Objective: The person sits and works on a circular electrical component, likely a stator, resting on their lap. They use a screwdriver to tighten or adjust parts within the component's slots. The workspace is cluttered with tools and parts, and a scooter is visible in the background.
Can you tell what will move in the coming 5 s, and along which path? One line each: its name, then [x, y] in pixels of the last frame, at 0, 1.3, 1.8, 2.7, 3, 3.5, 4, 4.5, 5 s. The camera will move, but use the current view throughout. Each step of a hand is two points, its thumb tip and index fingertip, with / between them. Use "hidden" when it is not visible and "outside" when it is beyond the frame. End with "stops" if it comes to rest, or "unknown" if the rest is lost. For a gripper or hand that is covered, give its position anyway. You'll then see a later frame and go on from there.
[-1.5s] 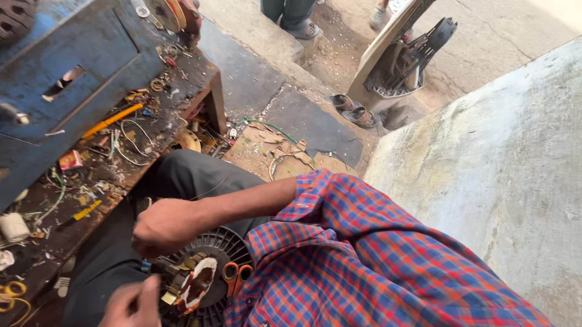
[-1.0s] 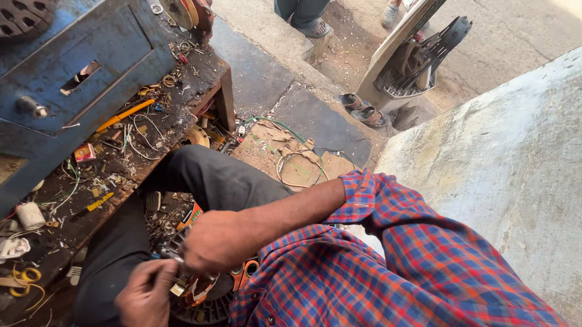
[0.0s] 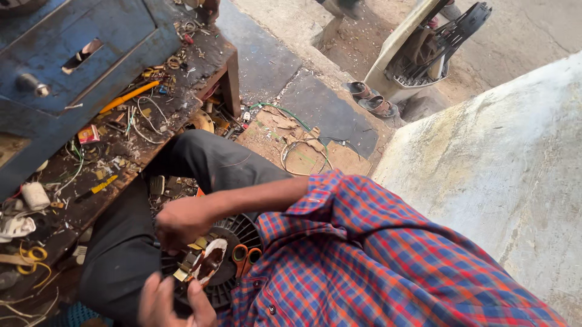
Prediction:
stator with copper coils and steel shaft: [196, 260] [198, 254] [206, 266] [195, 255] [177, 274] [175, 278] [199, 253] [186, 271] [173, 276]
thin copper wire: [235, 163] [229, 168] hidden hidden [198, 262] [170, 227] hidden hidden hidden
left hand: [189, 282]/[167, 284] [188, 270]/[179, 270] [194, 273]/[189, 269] [166, 290]/[164, 293] [167, 248]/[162, 249] [161, 239]/[151, 249] [134, 300]/[139, 297] [198, 283]/[189, 283] [144, 265]/[142, 265]
right hand: [173, 254]/[169, 252] [168, 256]/[166, 249] [181, 260]/[178, 256] [168, 242]/[166, 239] [223, 258]/[226, 252] [183, 212]/[179, 210] [171, 225]/[167, 223] [189, 250]/[180, 257] [223, 272]/[214, 280]

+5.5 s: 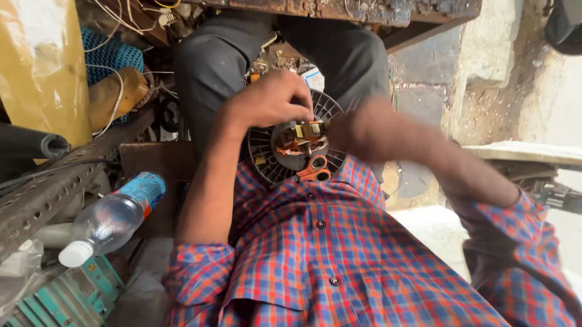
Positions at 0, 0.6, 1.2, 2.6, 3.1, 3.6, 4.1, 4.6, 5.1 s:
left hand: [323, 102]/[315, 100] [325, 108]/[315, 105] [332, 105]/[318, 99] [324, 102]/[316, 100] [324, 107]/[309, 102] [293, 104]/[285, 111] [302, 158]/[298, 154] [324, 164]/[328, 151] [322, 109]/[319, 105]
right hand: [339, 141]/[342, 142] [341, 124]/[342, 124] [342, 113]/[339, 114] [335, 166]/[342, 167] [341, 103]/[343, 103] [328, 83]/[330, 82] [312, 106]/[308, 103] [334, 170]/[323, 166] [337, 162]/[339, 162]

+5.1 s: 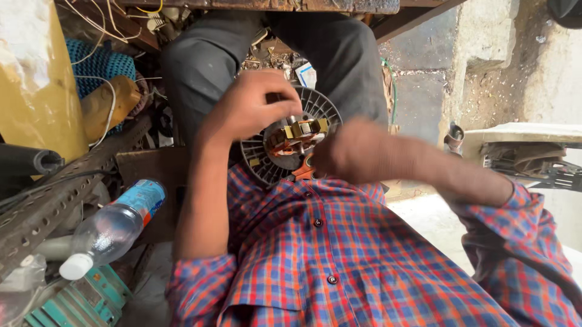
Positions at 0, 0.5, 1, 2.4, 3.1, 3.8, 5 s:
thin copper wire: hidden hidden hidden [315, 94] [328, 84] hidden hidden
left hand: [310, 101]/[307, 97] [325, 95]/[310, 93] [275, 116]/[272, 117] [300, 138]/[289, 110] [318, 92]/[307, 93] [329, 99]/[313, 93] [301, 92]/[295, 92]
right hand: [330, 154]/[332, 153] [327, 89]/[329, 87] [312, 90]/[312, 89] [322, 84]/[320, 74] [324, 69]/[331, 67] [330, 76]/[335, 80] [320, 77]/[318, 78]

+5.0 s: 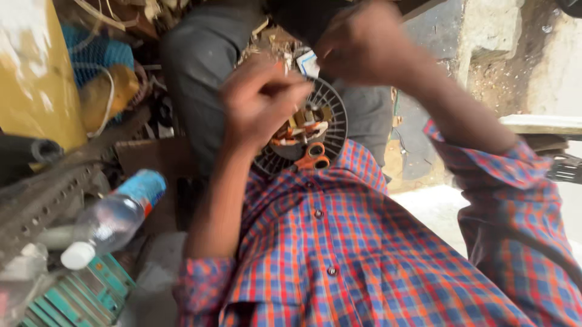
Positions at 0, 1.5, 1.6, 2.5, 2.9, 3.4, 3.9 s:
left hand: [301, 83]/[295, 84] [307, 95]/[301, 94] [302, 119]/[298, 118] [299, 131]/[296, 130] [304, 82]/[299, 81] [318, 94]/[305, 91] [283, 122]/[280, 120]
right hand: [321, 69]/[319, 70] [337, 155]/[330, 154] [329, 156]/[320, 151] [312, 86]/[310, 80] [342, 150]/[347, 150] [332, 83]/[335, 81] [317, 71]/[318, 69]

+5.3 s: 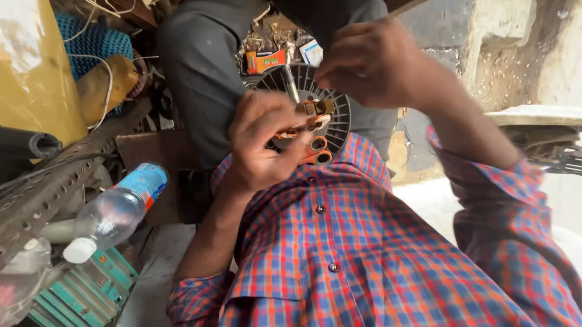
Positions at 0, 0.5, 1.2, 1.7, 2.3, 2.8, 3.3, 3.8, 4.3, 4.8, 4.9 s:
stator with copper coils and steel shaft: [311, 113] [310, 114] [300, 114] [303, 112] [299, 106] [297, 111] [295, 107] [306, 110] [290, 118] [299, 110] [303, 111]
thin copper wire: [314, 100] [355, 76] [311, 88] [290, 94] hidden hidden hidden hidden hidden hidden hidden
left hand: [305, 136]/[295, 121] [311, 93]/[313, 89] [289, 141]/[285, 139] [278, 89]/[273, 85] [316, 135]/[315, 129] [318, 81]/[311, 72] [291, 81]/[281, 80] [289, 117]/[286, 116] [307, 146]/[302, 130] [314, 83]/[309, 78] [305, 95]/[304, 90]
right hand: [324, 88]/[324, 84] [390, 62]/[399, 54] [334, 31]/[333, 30] [309, 95]/[299, 93] [324, 145]/[320, 130] [336, 142]/[339, 142] [325, 51]/[326, 48] [315, 68]/[310, 69] [330, 137]/[318, 133] [333, 137]/[336, 135] [331, 164]/[332, 156]

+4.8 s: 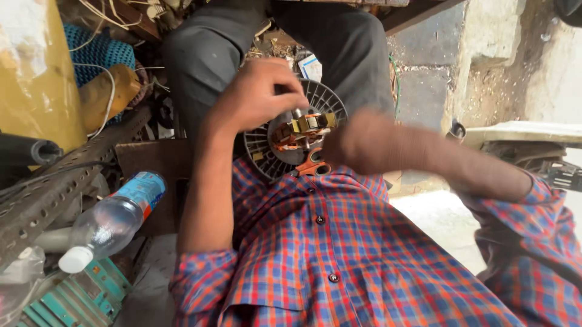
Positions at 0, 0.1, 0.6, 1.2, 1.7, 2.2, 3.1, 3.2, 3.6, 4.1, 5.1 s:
left hand: [318, 101]/[313, 96] [310, 113]/[309, 108] [321, 105]/[311, 95] [327, 99]/[316, 93] [298, 135]/[294, 133] [304, 160]/[296, 157] [314, 90]/[302, 88] [319, 102]/[306, 97] [282, 134]/[279, 134] [312, 163]/[312, 150] [316, 156]/[315, 132]
right hand: [334, 152]/[338, 151] [333, 179]/[335, 171] [348, 121]/[330, 122] [338, 96]/[334, 96] [318, 83]/[319, 80] [322, 126]/[316, 128] [333, 60]/[334, 63] [340, 115]/[334, 116] [319, 90]/[318, 89] [328, 141]/[310, 131] [347, 125]/[335, 123]

